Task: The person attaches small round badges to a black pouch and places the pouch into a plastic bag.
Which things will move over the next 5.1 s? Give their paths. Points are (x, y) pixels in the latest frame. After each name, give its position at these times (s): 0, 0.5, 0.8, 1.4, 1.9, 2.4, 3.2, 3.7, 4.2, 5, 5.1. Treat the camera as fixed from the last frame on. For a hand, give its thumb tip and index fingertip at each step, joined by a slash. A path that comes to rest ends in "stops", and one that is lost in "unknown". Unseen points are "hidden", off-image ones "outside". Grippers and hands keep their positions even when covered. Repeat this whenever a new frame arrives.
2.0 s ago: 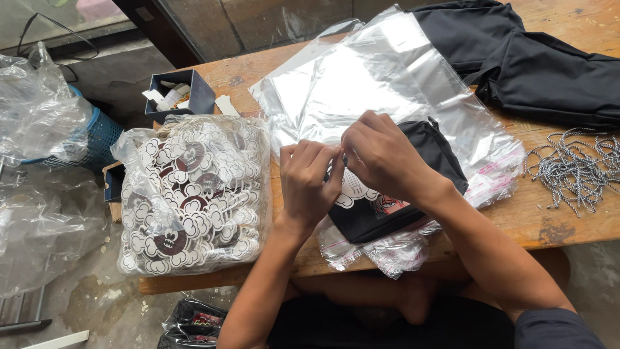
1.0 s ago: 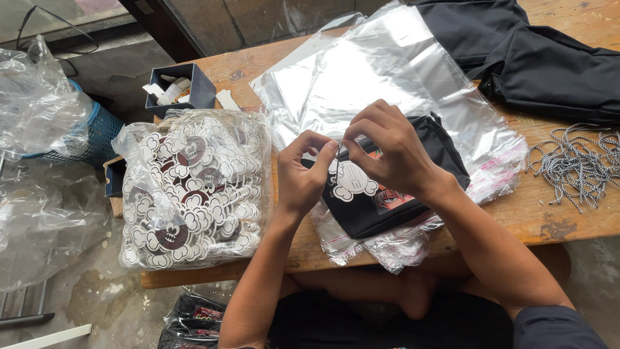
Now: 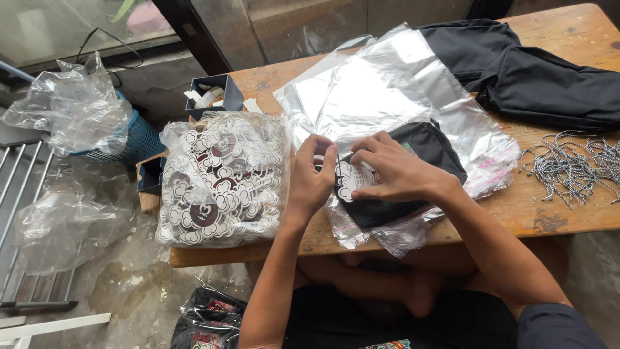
black pouch with colorful print: (399, 176) (392, 179) (390, 178) (387, 179) (391, 175) (391, 174) (391, 174) (391, 174) (391, 174) (391, 175) (392, 180)
skull-shaped tag with cord: (355, 178) (374, 172) (371, 162) (385, 174) (381, 177) (375, 175) (375, 175) (375, 175) (375, 175) (384, 179) (386, 184)
yellow lettered sticker: hidden hidden hidden hidden hidden hidden hidden (244, 84) (382, 163) (402, 163) (407, 166)
left hand: (335, 148)/(335, 149) (324, 196)/(322, 184) (324, 186)/(318, 186) (317, 197)/(315, 196) (375, 171)/(354, 150) (309, 141)/(296, 123) (210, 128)/(205, 126) (202, 115)/(207, 111) (387, 152)/(382, 157) (386, 165)/(372, 141) (390, 166)/(374, 141)
right hand: (354, 199)/(358, 170) (376, 159)/(372, 153) (378, 164)/(376, 169) (407, 187)/(401, 184) (388, 179)/(419, 149) (338, 137)/(351, 123) (196, 97)/(191, 97) (247, 85)/(252, 79) (393, 173)/(388, 173) (417, 162)/(429, 160) (424, 167)/(440, 165)

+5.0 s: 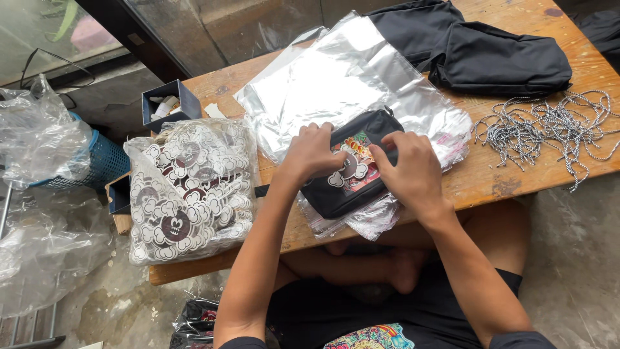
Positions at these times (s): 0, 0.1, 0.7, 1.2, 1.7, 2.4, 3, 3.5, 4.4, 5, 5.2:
black pouch with colorful print: (354, 163) (356, 167) (362, 161) (362, 159) (361, 136) (439, 138) (460, 200) (496, 213) (464, 213) (469, 214) (449, 215)
skull-shaped tag with cord: (346, 168) (349, 172) (353, 172) (362, 167) (362, 143) (456, 144) (481, 201) (522, 211) (484, 213) (494, 210) (469, 211)
yellow lettered sticker: (358, 150) (363, 153) (374, 149) (389, 135) (451, 90) (459, 98) (467, 106) stops
clear plastic bag: (354, 107) (354, 107) (354, 107) (354, 107) (354, 107) (354, 107) (351, 134) (352, 132) stops
left hand: (346, 155)/(331, 132) (349, 155)/(333, 132) (340, 127)/(334, 127) (354, 131)/(347, 133) (329, 128)/(330, 129) (360, 181)/(347, 175) (351, 186)/(346, 188) (359, 199)/(347, 194) (365, 210)/(344, 187) (357, 196)/(341, 193) (348, 192)/(339, 191)
right hand: (372, 148)/(384, 144) (379, 152)/(394, 148) (393, 143)/(440, 108) (381, 144)/(398, 128) (467, 90)/(473, 116) (467, 157)/(468, 131) (493, 206)/(502, 180) (543, 218)/(543, 182) (499, 215)/(497, 188) (512, 212)/(507, 180) (487, 211)/(481, 184)

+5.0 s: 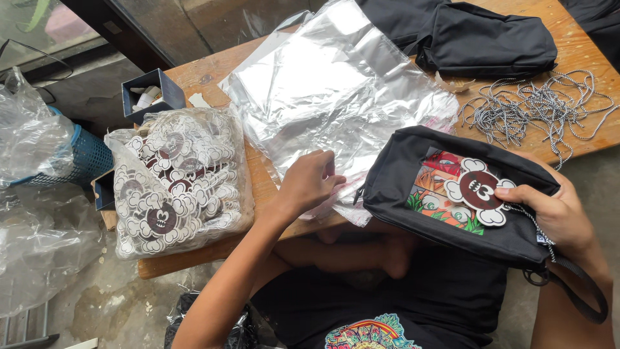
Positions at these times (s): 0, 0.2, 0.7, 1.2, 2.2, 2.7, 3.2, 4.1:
black pouch with colorful print: (457, 196) (438, 197) (434, 200) (412, 157) (367, 128) (352, 101) (332, 106) (333, 91)
skull-shaped tag with cord: (480, 190) (457, 192) (453, 193) (429, 153) (375, 134) (354, 111) (333, 117) (336, 91)
left hand: (346, 181)/(329, 178) (336, 177)/(327, 177) (328, 144)/(318, 150) (338, 151)/(326, 152) (334, 144)/(331, 120) (322, 164)/(325, 148) (313, 151)/(310, 113) (311, 179)/(302, 159)
right hand: (498, 191)/(493, 159) (474, 191)/(468, 165) (469, 190)/(454, 163) (443, 157)/(447, 139) (382, 140)/(394, 129) (360, 122)/(370, 118) (340, 129)/(350, 122) (348, 97)/(350, 94)

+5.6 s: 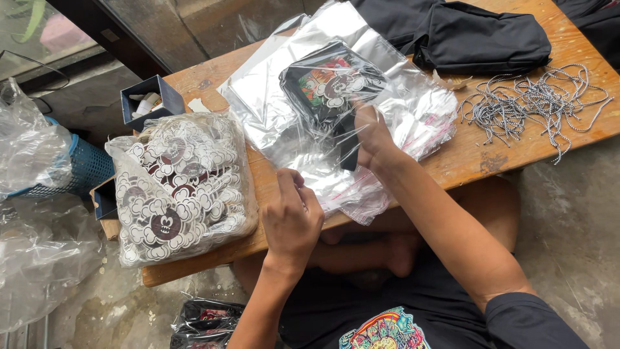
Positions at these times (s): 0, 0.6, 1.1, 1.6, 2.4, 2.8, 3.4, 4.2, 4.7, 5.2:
skull-shaped tag with cord: (344, 88) (349, 106) stops
yellow lettered sticker: (450, 82) (450, 82) (457, 82) (455, 95) (389, 166) (373, 193) (359, 158) (334, 95) stops
clear plastic bag: (339, 114) (340, 112) (351, 105) (351, 105) (340, 113) (338, 116) (340, 114) (335, 112) (340, 124) (341, 126)
left hand: (297, 188)/(299, 184) (301, 193)/(293, 186) (429, 130)/(414, 122) (441, 87)/(433, 94) (344, 205)/(332, 175) (329, 172)/(328, 167) (332, 155)/(336, 154) (314, 166)/(300, 149) (308, 203)/(285, 196) (316, 225)/(290, 209)
right hand: (351, 99)/(341, 107) (342, 182)/(369, 151) (470, 88)/(469, 68) (478, 97)/(460, 95) (402, 163)/(407, 162) (387, 196)/(393, 188) (338, 153)/(332, 144) (330, 153)/(325, 133) (388, 199)/(381, 172) (431, 174)/(431, 166)

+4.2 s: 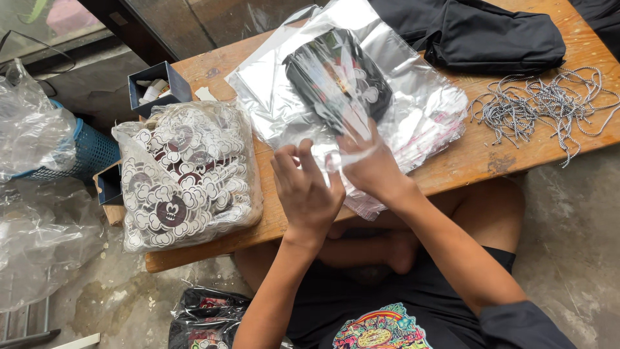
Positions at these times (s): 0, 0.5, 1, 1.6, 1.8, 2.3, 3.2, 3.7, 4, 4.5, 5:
black pouch with colorful print: (337, 81) (337, 81) (337, 81) (337, 81) (337, 81) (337, 81) (337, 81) (342, 102) (342, 99) (343, 99) (339, 102)
skull-shaped tag with cord: (356, 87) (356, 87) (356, 87) (356, 87) (356, 87) (356, 87) (356, 87) (361, 114) (362, 109) (358, 110) (354, 115)
yellow lettered sticker: (341, 80) (341, 80) (341, 80) (341, 80) (341, 80) (341, 80) (341, 80) (347, 94) (347, 84) (338, 88) (330, 92)
clear plastic bag: (347, 107) (351, 119) (351, 121) (347, 117) (348, 113) (346, 95) (342, 98) (342, 100) stops
left hand: (324, 161)/(311, 142) (315, 198)/(292, 190) (322, 220)/(297, 203) (313, 224)/(328, 177) (313, 213)/(334, 183) (275, 149)/(296, 151) (276, 145)/(277, 161) (315, 135)/(318, 108) (367, 137)/(350, 106) (362, 137)/(346, 107) (361, 138)/(344, 110)
right hand: (340, 148)/(336, 128) (397, 197)/(391, 169) (442, 173)/(442, 166) (424, 159)/(395, 141) (424, 135)/(393, 136) (452, 120)/(407, 105) (388, 99)/(399, 115) (387, 101)/(398, 115) (388, 100)/(403, 105) (326, 89)/(312, 59) (298, 66)/(304, 38)

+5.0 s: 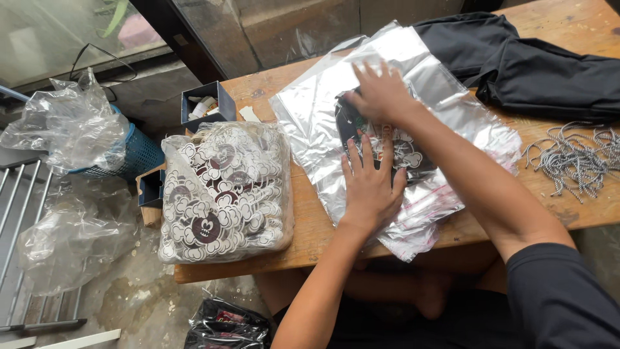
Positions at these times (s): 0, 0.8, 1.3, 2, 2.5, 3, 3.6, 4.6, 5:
black pouch with colorful print: (384, 134) (379, 123) (315, 177) outside outside stops
skull-shaped tag with cord: (402, 151) (385, 145) (316, 239) outside outside hidden hidden hidden hidden
yellow lettered sticker: (386, 134) (371, 130) (292, 226) outside outside hidden hidden hidden hidden
clear plastic bag: (384, 134) (380, 125) (318, 177) outside outside stops
black pouch with colorful print: (554, 81) (554, 81) (554, 81) (554, 81) (554, 81) (554, 81) (554, 81) (573, 70) (449, 142)
left hand: (404, 171)/(388, 141) (388, 160)/(375, 132) (242, 254)/(166, 245) outside outside (368, 221)/(368, 205) (493, 144)/(486, 132) (494, 73)/(499, 67) (480, 221)/(475, 201)
right hand: (344, 93)/(352, 65) (397, 134)/(403, 127) (347, 208)/(352, 188) outside/(233, 340) outside/(241, 328) (396, 201)/(400, 164) (588, 92)/(594, 85) outside (467, 187)/(467, 171)

